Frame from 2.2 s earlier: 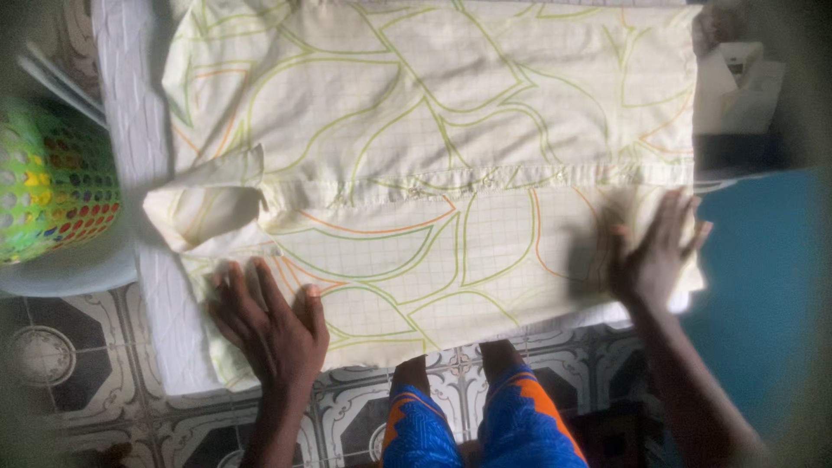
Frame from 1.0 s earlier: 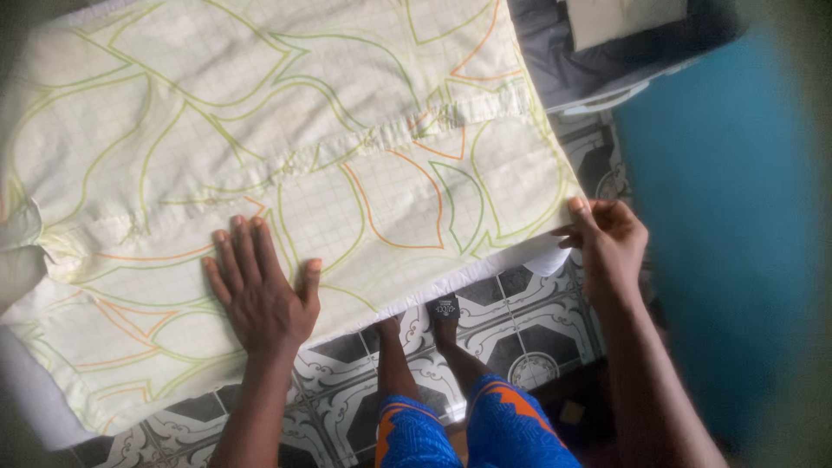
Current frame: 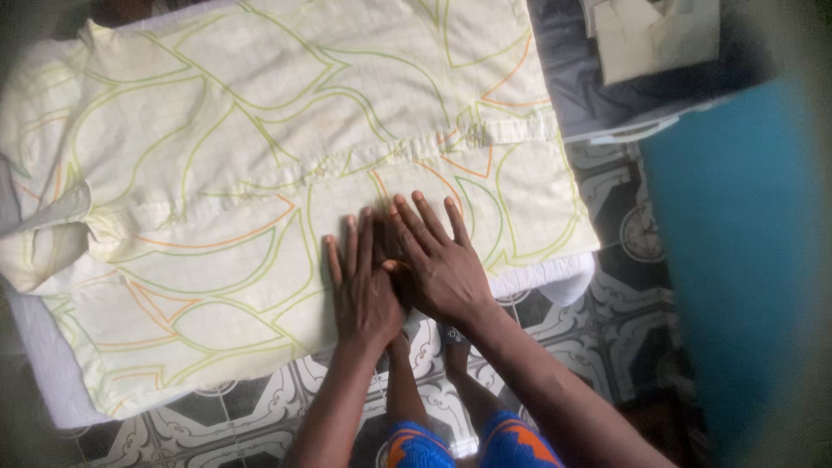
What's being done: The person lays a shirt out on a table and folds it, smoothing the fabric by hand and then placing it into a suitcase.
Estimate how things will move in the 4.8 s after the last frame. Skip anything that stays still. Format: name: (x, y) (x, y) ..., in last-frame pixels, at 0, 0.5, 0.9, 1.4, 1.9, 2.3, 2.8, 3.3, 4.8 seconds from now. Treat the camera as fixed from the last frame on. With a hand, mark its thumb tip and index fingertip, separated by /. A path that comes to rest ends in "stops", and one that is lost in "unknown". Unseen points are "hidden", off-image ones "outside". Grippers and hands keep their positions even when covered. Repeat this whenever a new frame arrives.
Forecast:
cream shirt with green and orange leaf pattern: (293, 182) (292, 185) (289, 187) (294, 186) (296, 183) (292, 191) (323, 192) (299, 197) (280, 208)
left hand: (396, 256)/(373, 210) (420, 265)/(376, 214) (421, 272)/(376, 220) (422, 277)/(379, 221) (422, 275)/(378, 219) (420, 276)/(372, 221) (411, 275)/(369, 225) (9, 107)/(4, 111) (47, 257)/(41, 273)
right hand: (392, 255)/(402, 201) (513, 195)/(554, 149) (519, 187)/(531, 136) (548, 110)/(559, 118) (470, 145)/(488, 103) (469, 143)/(508, 88) (463, 136)/(512, 78) (479, 51)/(487, 47) (558, 238)/(574, 241)

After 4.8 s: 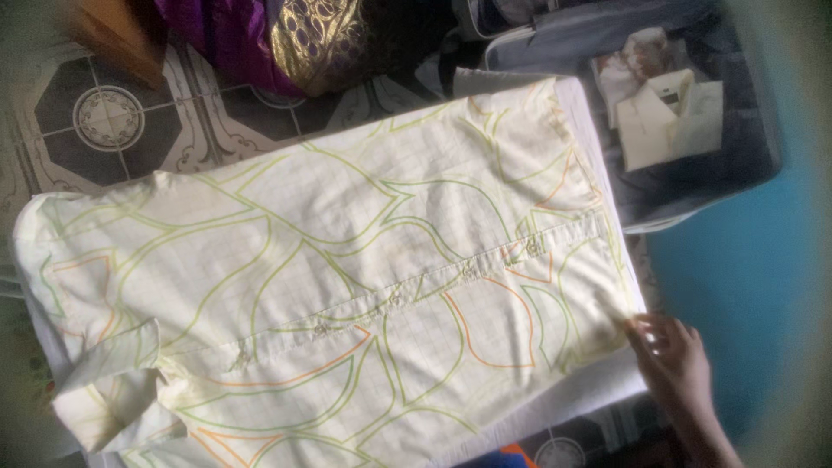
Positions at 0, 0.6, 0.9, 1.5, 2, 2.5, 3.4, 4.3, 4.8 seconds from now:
cream shirt with green and orange leaf pattern: (358, 302) (369, 280) (367, 280) (382, 290) (403, 288) (407, 288) (406, 289) (403, 294) (393, 299)
left hand: (115, 362)/(101, 375) (182, 439)/(169, 450) (171, 451)/(155, 459) (448, 314)/(419, 285) (492, 289)/(456, 245) (495, 285)/(460, 242) (495, 287)/(446, 247) (471, 285)/(440, 244) (467, 288)/(436, 244)
right hand: (631, 331)/(642, 331) (647, 330)/(661, 323) (644, 358)/(656, 335) (624, 205)/(623, 208) (594, 169)/(609, 175) (566, 131)/(581, 138) (447, 249)/(440, 178) (553, 254)/(576, 179) (581, 272)/(612, 195)

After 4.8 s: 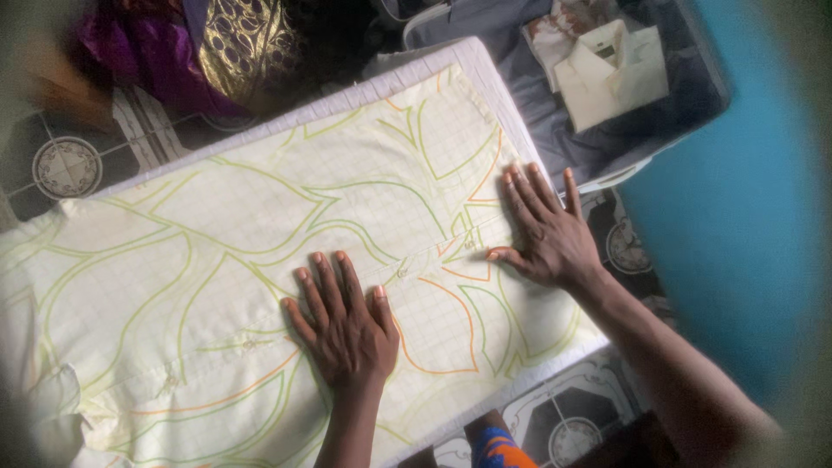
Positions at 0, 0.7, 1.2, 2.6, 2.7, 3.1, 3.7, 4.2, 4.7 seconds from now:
cream shirt with green and orange leaf pattern: (296, 316) (301, 311) (310, 299) (320, 313) (323, 310) (331, 317) (335, 317) (334, 316) (330, 308)
left hand: (379, 292)/(337, 253) (382, 283)/(349, 242) (465, 240)/(456, 229) (419, 367)/(362, 333) (419, 365)/(362, 332) (419, 367)/(362, 332) (417, 370)/(367, 330) (427, 361)/(369, 326) (407, 368)/(365, 331)
right hand: (489, 256)/(511, 173) (470, 293)/(504, 222) (468, 291)/(507, 217) (477, 296)/(516, 221) (476, 302)/(518, 224) (441, 385)/(440, 297) (415, 403)/(407, 307) (529, 293)/(566, 224) (408, 370)/(419, 296)

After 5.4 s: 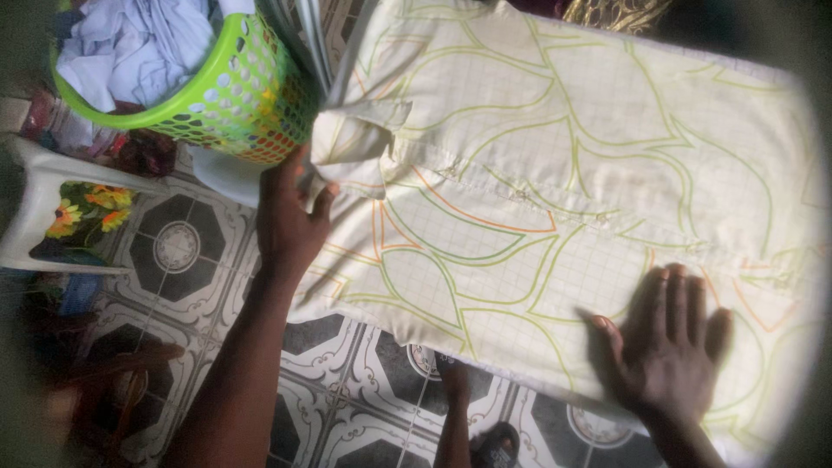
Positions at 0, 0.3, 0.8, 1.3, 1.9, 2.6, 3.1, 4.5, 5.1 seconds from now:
cream shirt with green and orange leaf pattern: (566, 208) (562, 206) (562, 200) (555, 203) (560, 206) (561, 208) (561, 204) (572, 207) (578, 196)
left hand: (334, 189)/(305, 150) (337, 162)/(319, 146) (315, 207)/(297, 208) (301, 241)/(279, 240) (297, 201)/(298, 182) (429, 264)/(426, 227) (296, 204)/(280, 180) (468, 209)/(431, 157) (472, 198)/(434, 147)
right hand: (601, 321)/(667, 269) (604, 321)/(669, 267) (602, 319)/(666, 266) (604, 318)/(672, 268) (601, 312)/(670, 264) (603, 318)/(672, 268) (603, 313)/(671, 265) (603, 310)/(672, 264) (483, 279)/(533, 226)

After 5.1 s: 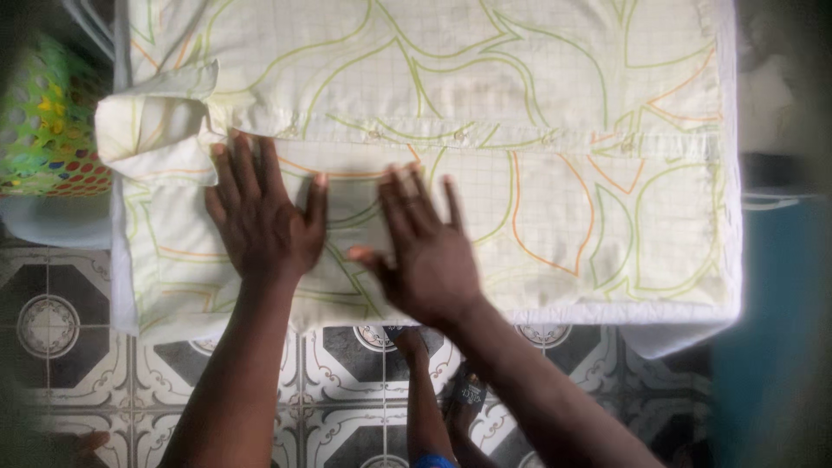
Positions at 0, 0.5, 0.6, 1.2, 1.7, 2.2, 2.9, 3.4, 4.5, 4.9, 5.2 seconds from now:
cream shirt with green and orange leaf pattern: (422, 137) (424, 136) (419, 132) (425, 137) (422, 139) (425, 144) (424, 154) (406, 155) (400, 164) (410, 165) (400, 164)
left hand: (321, 176)/(259, 134) (317, 180)/(256, 140) (317, 179)/(257, 139) (314, 181)/(256, 142) (317, 178)/(257, 137) (314, 183)/(255, 140) (323, 187)/(261, 146) (338, 218)/(301, 177) (353, 277)/(322, 214) (138, 272)/(80, 243) (289, 238)/(265, 189)
right hand: (356, 255)/(391, 182) (619, 212)/(673, 159) (716, 210)/(774, 191) (437, 279)/(469, 204) (686, 255)/(751, 230) (541, 239)/(588, 174) (384, 277)/(431, 189) (368, 276)/(405, 185) (374, 280)/(406, 189) stops

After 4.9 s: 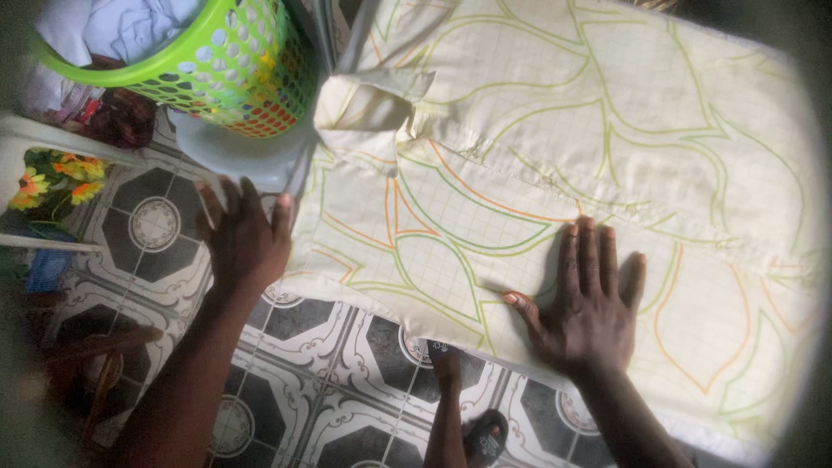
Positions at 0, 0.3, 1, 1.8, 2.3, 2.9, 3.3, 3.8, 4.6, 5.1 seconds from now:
cream shirt with green and orange leaf pattern: (591, 198) (586, 195) (580, 189) (602, 189) (625, 193) (666, 210) (688, 211) (699, 213) (695, 213) (708, 208)
left hand: (300, 200)/(265, 158) (444, 222)/(446, 171) (459, 181)/(464, 131) (452, 165)/(450, 137) (590, 192)/(602, 165) (797, 264)/(798, 189) (799, 267)/(804, 193) (810, 265)/(815, 191) (775, 260)/(786, 204) (812, 256)/(811, 188)
right hand: (510, 292)/(577, 222) (511, 292)/(580, 223) (497, 282)/(578, 219) (790, 309)/outside (791, 310)/outside (811, 320)/outside (773, 330)/(809, 296) (786, 325)/(812, 296) (803, 216)/outside outside

